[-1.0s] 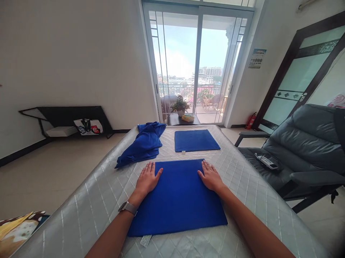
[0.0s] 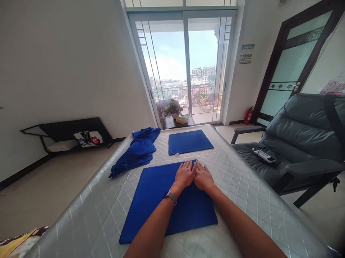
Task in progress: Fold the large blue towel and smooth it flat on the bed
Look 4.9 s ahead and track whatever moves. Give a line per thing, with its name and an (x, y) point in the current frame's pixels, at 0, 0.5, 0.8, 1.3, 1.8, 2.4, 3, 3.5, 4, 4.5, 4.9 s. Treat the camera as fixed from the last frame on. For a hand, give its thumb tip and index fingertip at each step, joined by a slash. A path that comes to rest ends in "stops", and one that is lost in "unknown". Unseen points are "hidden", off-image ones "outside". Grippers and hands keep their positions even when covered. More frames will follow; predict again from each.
left hand: (196, 168)/(193, 162) (157, 177)/(151, 169) (152, 178)/(145, 171) (152, 178)/(144, 171) (152, 177)/(144, 170) (151, 177)/(142, 170) (199, 181)/(194, 170) (156, 189)/(150, 178) unknown

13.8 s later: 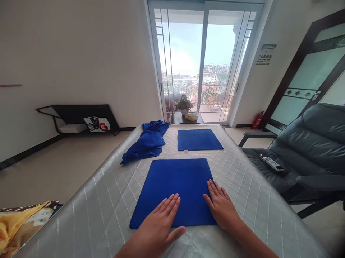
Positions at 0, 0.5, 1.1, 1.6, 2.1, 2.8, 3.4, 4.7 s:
left hand: (179, 227)/(181, 199) (208, 200)/(206, 181) (159, 193)/(154, 179) (158, 192)/(153, 179) (160, 190)/(156, 173) (207, 183)/(204, 169) (163, 179)/(156, 168) (180, 174)/(175, 164)
right hand: (203, 195)/(207, 182) (206, 197)/(206, 183) (205, 195)/(207, 181) (201, 174)/(205, 164) unknown

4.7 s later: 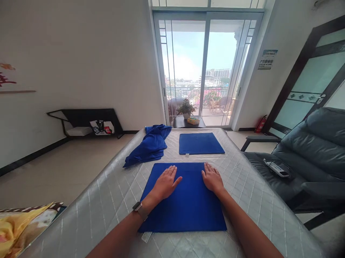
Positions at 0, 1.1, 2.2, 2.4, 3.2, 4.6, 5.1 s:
left hand: (181, 178)/(177, 168) (168, 170)/(161, 163) (168, 169)/(160, 163) (168, 170)/(160, 163) (207, 175)/(203, 167) (163, 176)/(156, 167) (196, 180)/(194, 168)
right hand: (203, 171)/(205, 164) (204, 172)/(205, 164) (203, 175)/(205, 166) (203, 178)/(206, 170) (204, 180)/(205, 169) (202, 171)/(205, 163) (203, 171)/(205, 163)

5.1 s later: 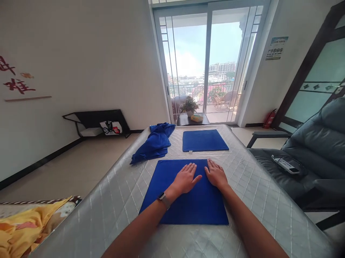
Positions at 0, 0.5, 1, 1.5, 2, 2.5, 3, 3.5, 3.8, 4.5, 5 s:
left hand: (199, 176)/(196, 165) (184, 166)/(178, 160) (170, 166)/(162, 160) (170, 166)/(162, 160) (177, 168)/(173, 161) (209, 180)/(204, 169) (170, 180)/(163, 170) (170, 180)/(163, 170) (169, 181)/(161, 170) (209, 191)/(206, 175) (166, 194)/(161, 179)
right hand: (206, 168)/(208, 160) (206, 168)/(208, 160) (206, 168)/(208, 160) (205, 172)/(208, 164) (205, 173)/(209, 165) (206, 175)/(208, 166) (206, 174)/(209, 165) (206, 177)/(208, 166) (206, 184)/(210, 173) stops

